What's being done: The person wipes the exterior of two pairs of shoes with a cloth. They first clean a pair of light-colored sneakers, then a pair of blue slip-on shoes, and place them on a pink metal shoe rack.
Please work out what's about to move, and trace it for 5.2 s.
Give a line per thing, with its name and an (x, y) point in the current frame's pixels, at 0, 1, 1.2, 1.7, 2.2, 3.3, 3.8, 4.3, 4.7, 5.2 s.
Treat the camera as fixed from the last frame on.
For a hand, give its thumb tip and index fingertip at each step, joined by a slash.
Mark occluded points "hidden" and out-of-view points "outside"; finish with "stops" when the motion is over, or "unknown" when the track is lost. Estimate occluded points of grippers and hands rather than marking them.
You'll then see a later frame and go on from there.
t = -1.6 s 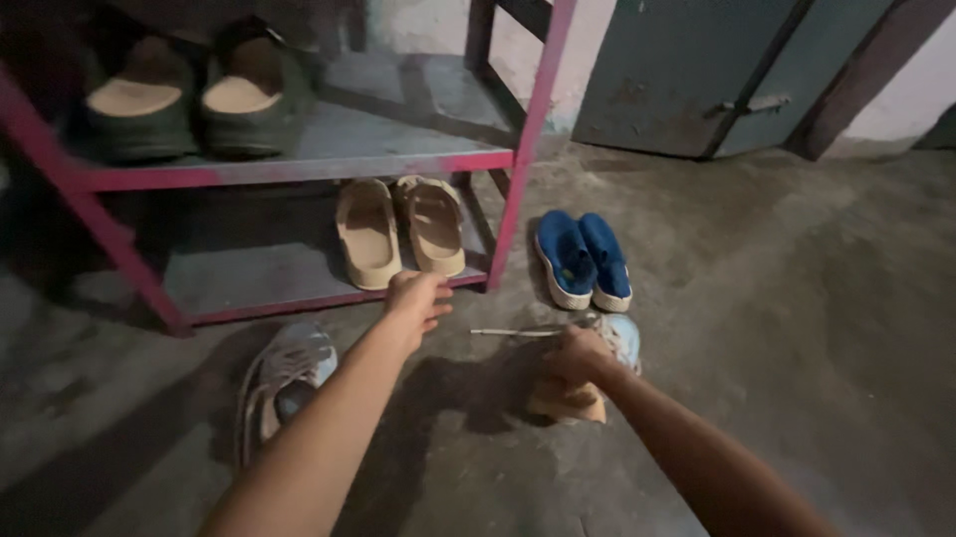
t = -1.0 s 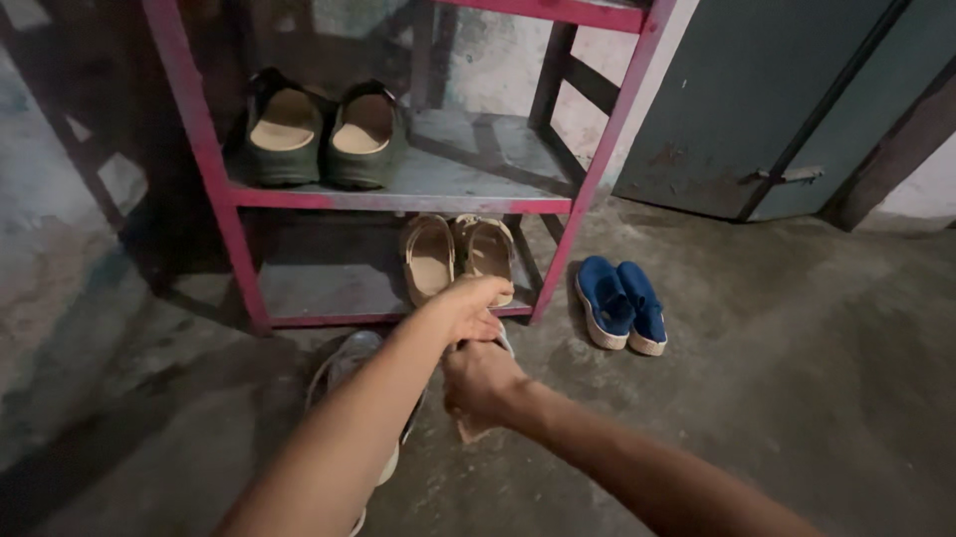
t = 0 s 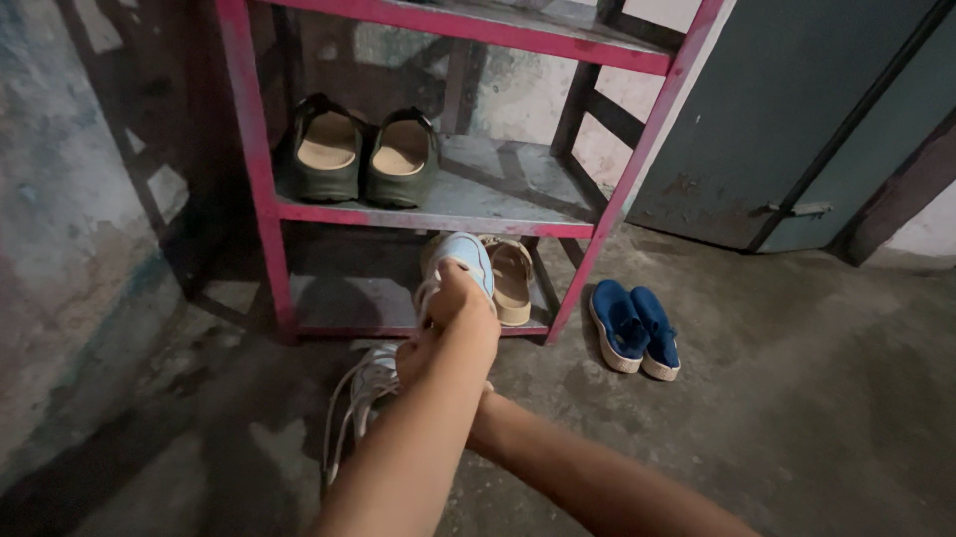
light blue and pink sneaker: (454, 286) (461, 282) (453, 271) (472, 253) (466, 249) (441, 277) (443, 281) (436, 281) (449, 266) (445, 236)
beige cloth: hidden (458, 417) (507, 303) (523, 228) (470, 242) (480, 243) (515, 214) (425, 246) (510, 186) (483, 226)
left hand: (443, 253)/(456, 268) (427, 240)/(459, 244) (415, 243)/(443, 245) (435, 229)/(467, 230) (442, 227)/(473, 232) (465, 250)/(475, 251) (505, 332)/(487, 278) (468, 317)/(470, 298) (472, 302)/(465, 295) (460, 260)/(455, 240)
right hand: (407, 401)/(396, 374) (476, 443)/(448, 418) (514, 331)/(501, 308) (517, 243)/(528, 201) (474, 284)/(464, 246) (481, 279)/(476, 250) (518, 243)/(508, 217) (461, 273)/(429, 254) (527, 228)/(504, 197) (485, 262)/(482, 230)

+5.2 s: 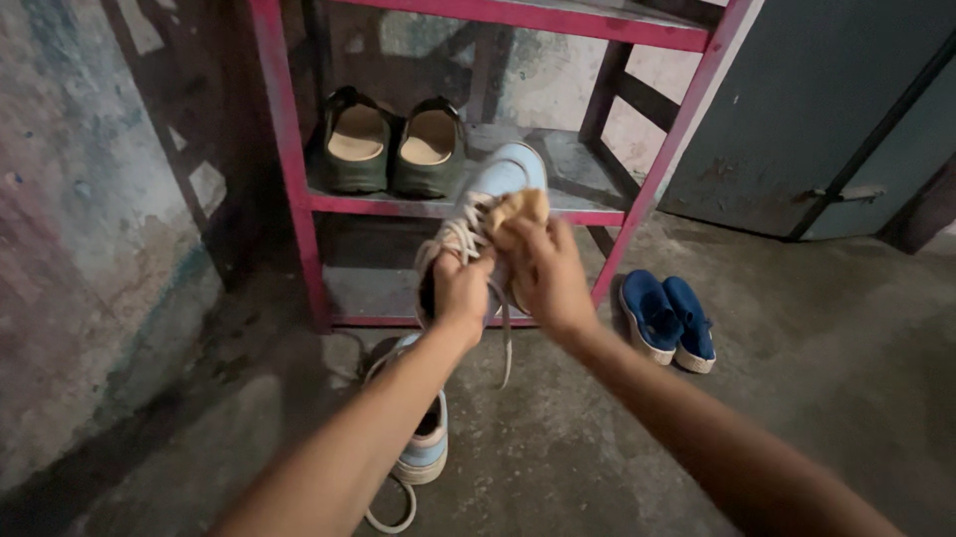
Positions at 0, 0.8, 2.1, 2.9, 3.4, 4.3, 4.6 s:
light blue and pink sneaker: (478, 227) (479, 254) (476, 227) (498, 238) (447, 230) (457, 232) (470, 235)
beige cloth: (517, 216) (533, 186) (518, 215) (540, 175) (491, 263) (474, 272) (513, 203)
left hand: (493, 251)/(488, 231) (476, 247)/(469, 240) (463, 212)/(458, 232) (473, 214)/(472, 227) (434, 217)/(433, 234) (441, 233)/(436, 241) (469, 233)/(465, 241)
right hand: (519, 252)/(516, 220) (526, 225)/(528, 188) (517, 254)/(514, 216) (537, 215)/(533, 176) (494, 299)/(488, 267) (488, 311)/(471, 277) (518, 242)/(507, 207)

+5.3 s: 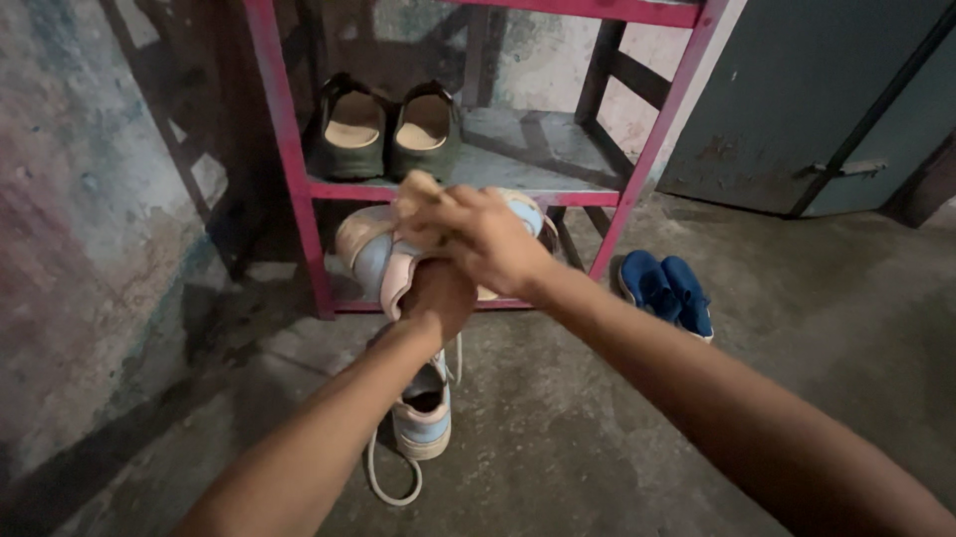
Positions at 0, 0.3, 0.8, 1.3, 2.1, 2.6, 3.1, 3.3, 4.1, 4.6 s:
light blue and pink sneaker: (418, 248) (403, 250) (428, 254) (410, 257) (414, 260) (421, 256) (449, 258) (440, 273) (445, 245) (417, 221)
beige cloth: (421, 204) (441, 206) (456, 194) (407, 209) (423, 208) (447, 206) (527, 201) (500, 195) (487, 173) (464, 242)
left hand: (470, 271)/(470, 265) (442, 279)/(446, 256) (467, 291)/(486, 265) (475, 275)/(476, 248) (479, 286)/(489, 254) (460, 292)/(468, 284) (472, 276)/(471, 268) (466, 262)/(465, 251) (409, 235)/(419, 233) (383, 220)/(396, 213)
right hand: (459, 247)/(417, 222) (463, 246)/(437, 222) (474, 239)/(446, 211) (433, 255)/(402, 223) (441, 254)/(416, 226) (465, 246)/(447, 221) (538, 231)/(523, 203) (504, 225)/(487, 200) (493, 212)/(480, 180) (463, 277)/(456, 246)

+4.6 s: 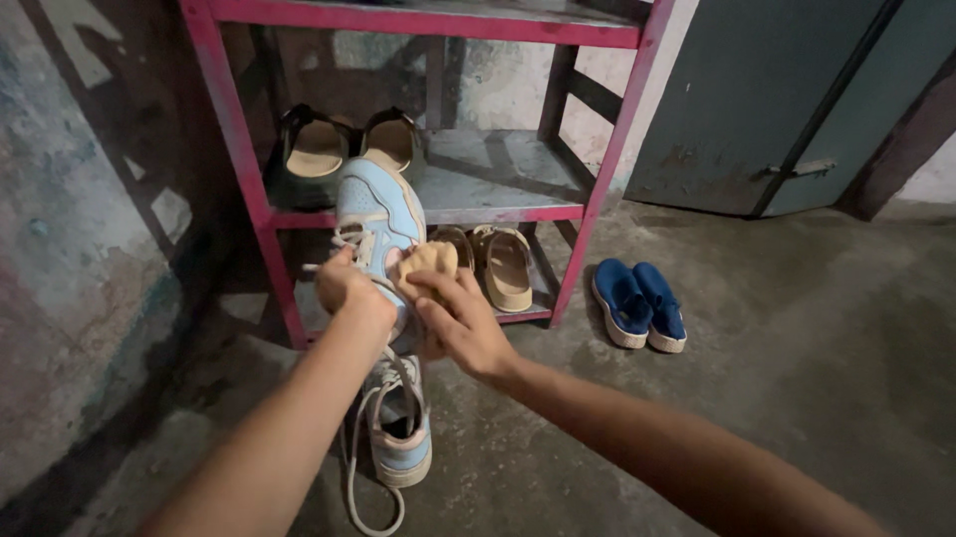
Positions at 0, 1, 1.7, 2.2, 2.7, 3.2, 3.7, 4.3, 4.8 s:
light blue and pink sneaker: (381, 246) (417, 229) (465, 228) (464, 246) (449, 265) (427, 291) (441, 252) (435, 245) (431, 233)
beige cloth: (426, 268) (482, 224) hidden hidden hidden (428, 229) (473, 171) (472, 172) (398, 194)
left hand: (345, 248)/(359, 239) (364, 230)/(392, 225) (420, 178)/(452, 250) (457, 225)/(438, 252) (437, 227)/(451, 228) (399, 218)/(446, 233) (372, 177)/(441, 200) (367, 170)/(439, 185) (338, 190)/(417, 197)
right hand: (426, 305)/(417, 274) (466, 228)/(478, 203) (508, 192)/(459, 204) (496, 202)/(448, 224) (471, 231)/(450, 246) (424, 246)/(432, 206) (454, 189)/(457, 170) (453, 198)/(449, 172) (405, 229)/(391, 198)

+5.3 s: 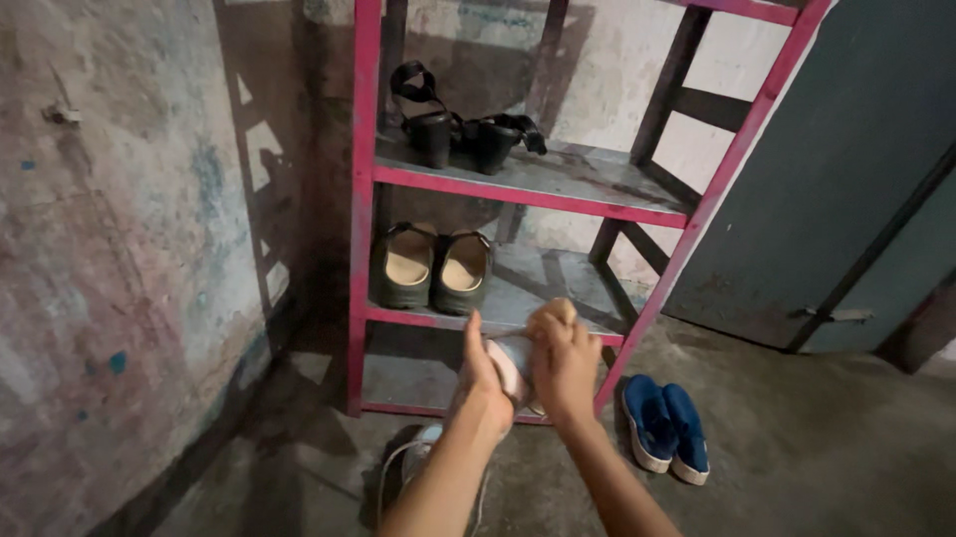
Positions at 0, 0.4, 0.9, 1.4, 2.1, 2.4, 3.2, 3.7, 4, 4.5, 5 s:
light blue and pink sneaker: (512, 368) (496, 376) (505, 368) (503, 368) (506, 355) (502, 339) (486, 334) (494, 372) (488, 361) (509, 384) (487, 357)
beige cloth: (554, 318) (510, 325) (544, 319) (555, 336) (549, 320) (557, 355) (543, 342) (551, 338) (531, 340) (506, 344) (572, 346)
left hand: (473, 313)/(516, 322) (462, 308)/(500, 318) (466, 322)/(507, 327) (444, 314)/(489, 308) (460, 311)/(493, 305) (436, 320)/(471, 310) (436, 329)/(464, 314) (517, 326)/(519, 333) (535, 361)/(523, 358) (505, 347)/(516, 340) (520, 367)/(515, 371)
right hand: (542, 339)/(538, 318) (508, 354)/(497, 331) (529, 343)/(531, 321) (539, 349)/(544, 328) (534, 342)/(540, 313) (540, 375)/(544, 350) (493, 376)/(528, 328) (532, 364)/(533, 335) (514, 370)/(512, 345) (507, 385)/(495, 351) (560, 366)/(566, 329)

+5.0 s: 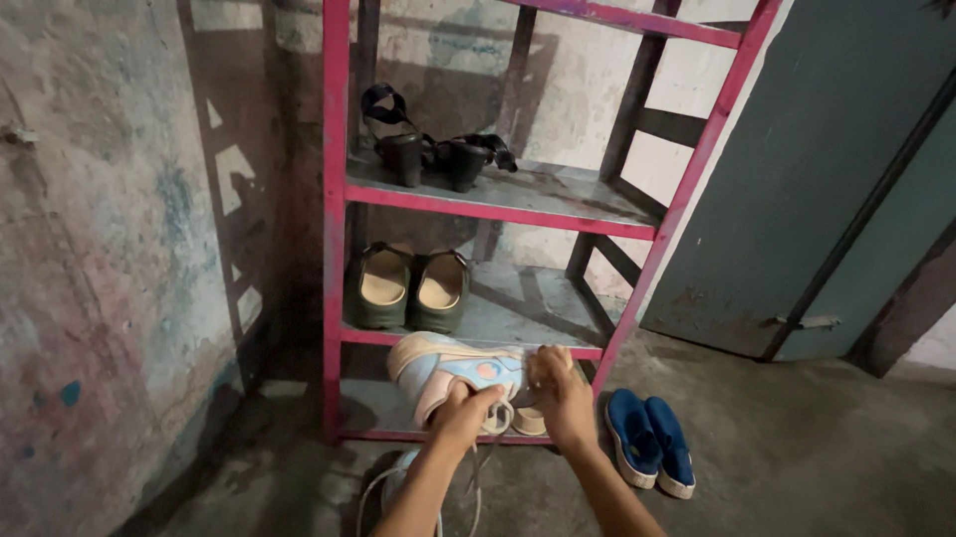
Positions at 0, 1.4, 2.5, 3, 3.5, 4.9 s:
light blue and pink sneaker: (466, 379) (459, 374) (457, 365) (469, 358) (460, 378) (468, 366)
beige cloth: (550, 364) (486, 336) (486, 325) (560, 353) (484, 338) (478, 349)
left hand: (500, 388)/(495, 391) (506, 400)/(500, 386) (503, 400)/(495, 380) (498, 376)/(487, 371) (495, 381)/(499, 372) (408, 357)/(450, 352)
right hand: (539, 385)/(543, 347) (504, 364)/(492, 332) (500, 351)/(494, 321) (555, 370)/(563, 348) (499, 366)/(492, 335) (490, 386)/(478, 349)

